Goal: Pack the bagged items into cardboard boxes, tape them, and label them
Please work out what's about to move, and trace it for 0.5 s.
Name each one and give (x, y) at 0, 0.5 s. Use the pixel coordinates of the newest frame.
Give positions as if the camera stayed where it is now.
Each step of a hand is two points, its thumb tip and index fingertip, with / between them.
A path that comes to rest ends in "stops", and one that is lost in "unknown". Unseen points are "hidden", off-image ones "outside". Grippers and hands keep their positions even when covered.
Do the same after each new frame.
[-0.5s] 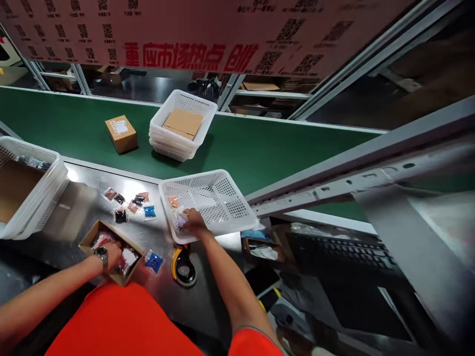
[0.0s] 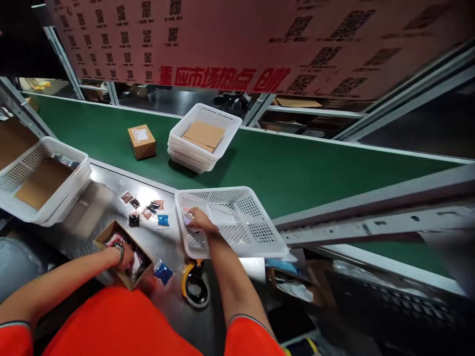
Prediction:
left hand: (135, 267)/(133, 263) (115, 244)/(124, 241)
right hand: (189, 224)/(186, 215) (177, 232)/(183, 217)

